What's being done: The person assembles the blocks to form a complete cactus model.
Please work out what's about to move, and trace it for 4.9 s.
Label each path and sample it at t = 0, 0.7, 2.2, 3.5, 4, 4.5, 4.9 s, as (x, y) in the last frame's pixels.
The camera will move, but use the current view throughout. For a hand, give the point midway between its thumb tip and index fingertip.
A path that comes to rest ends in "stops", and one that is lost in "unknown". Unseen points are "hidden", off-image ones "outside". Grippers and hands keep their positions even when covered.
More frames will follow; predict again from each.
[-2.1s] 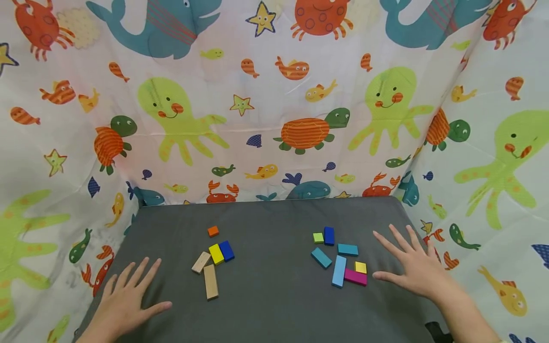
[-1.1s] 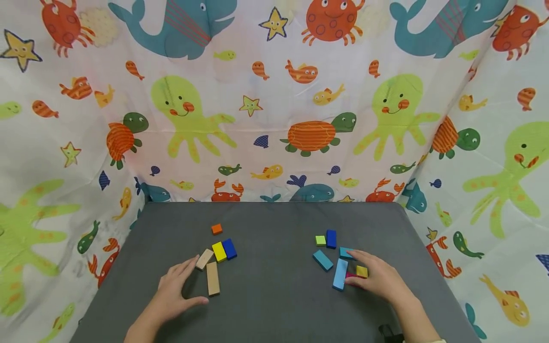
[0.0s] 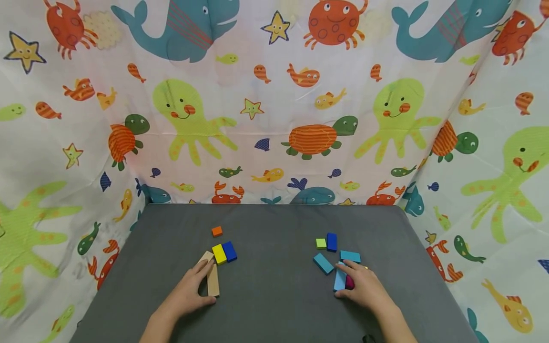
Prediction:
long plain wooden block: (213, 280) (213, 281) (261, 301) (282, 306) stops
long light blue block: (340, 278) (340, 277) (340, 276) (339, 278) (336, 268) (315, 266) (302, 267)
left hand: (220, 278) (220, 280) (268, 301) (287, 307) stops
right hand: (336, 278) (338, 277) (337, 276) (338, 276) (335, 267) (314, 265) (301, 265)

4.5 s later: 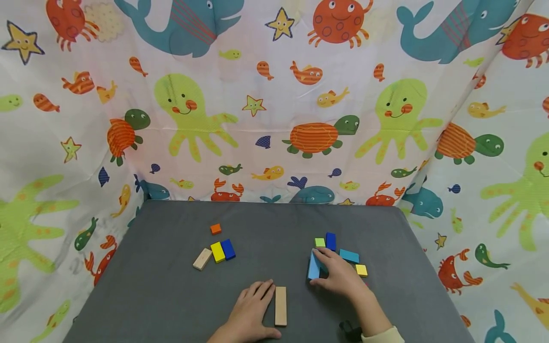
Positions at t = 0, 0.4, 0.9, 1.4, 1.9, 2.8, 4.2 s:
long light blue block: (314, 266) (302, 266) (290, 265) (283, 267) stops
left hand: (283, 308) (284, 306) (285, 303) (286, 302) (286, 302) (286, 301) (289, 290)
right hand: (313, 264) (301, 264) (289, 263) (282, 265) (280, 268) (280, 267) (312, 248)

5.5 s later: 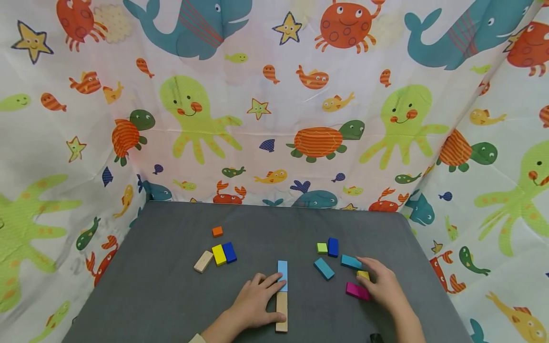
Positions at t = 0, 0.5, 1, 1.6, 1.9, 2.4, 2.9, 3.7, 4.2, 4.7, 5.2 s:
small yellow square block: (363, 276) (363, 276) (363, 277) (364, 276) (363, 277) (361, 270) (347, 263) (322, 256) (309, 250) (299, 246) (289, 249)
right hand: (357, 267) (363, 276) (364, 278) (363, 275) (362, 275) (359, 270) (345, 262) (321, 255) (307, 249) (298, 245) (289, 248)

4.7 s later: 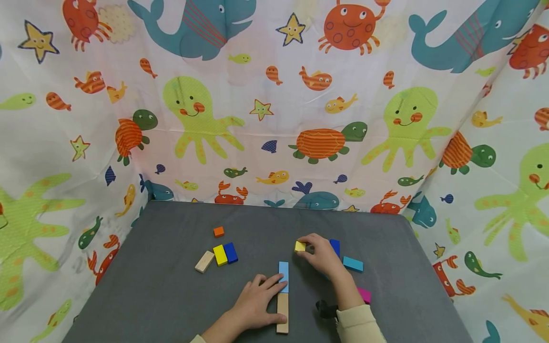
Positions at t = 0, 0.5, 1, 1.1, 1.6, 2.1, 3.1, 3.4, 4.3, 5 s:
small yellow square block: (300, 247) (291, 250) (285, 251) (284, 252) (284, 257) stops
teal rectangular block: (325, 270) (325, 270) (325, 270) (325, 270) (325, 270) (325, 270) (325, 270) (325, 270) (324, 267) (310, 264)
right hand: (299, 246) (291, 249) (285, 250) (285, 252) (284, 256) (288, 251) (313, 258) (316, 261) (322, 264) (307, 263)

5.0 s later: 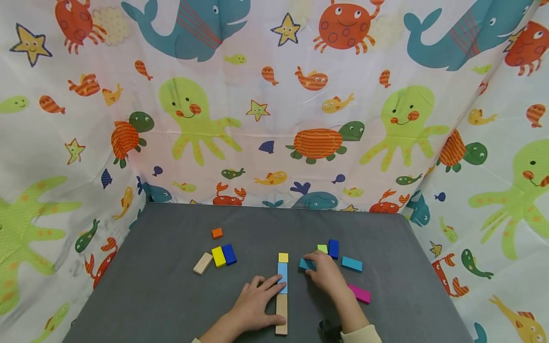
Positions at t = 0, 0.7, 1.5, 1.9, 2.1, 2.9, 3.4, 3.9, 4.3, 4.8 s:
teal rectangular block: (308, 265) (300, 267) (297, 273) stops
right hand: (306, 263) (298, 266) (294, 272) (293, 271) (291, 266) (291, 261) (304, 259) (325, 265) (340, 276) (349, 286)

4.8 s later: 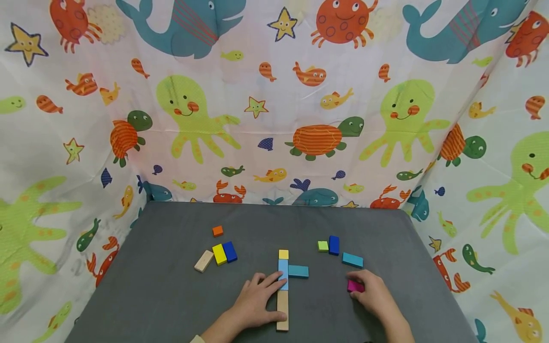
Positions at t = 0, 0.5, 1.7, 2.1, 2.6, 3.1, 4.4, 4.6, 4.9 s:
magenta rectangular block: (356, 287) (347, 280) (333, 278) (334, 281) (331, 277) (322, 262) (304, 257) stops
right hand: (350, 282) (342, 276) (328, 269) (332, 280) (330, 275) (322, 261) (303, 254) stops

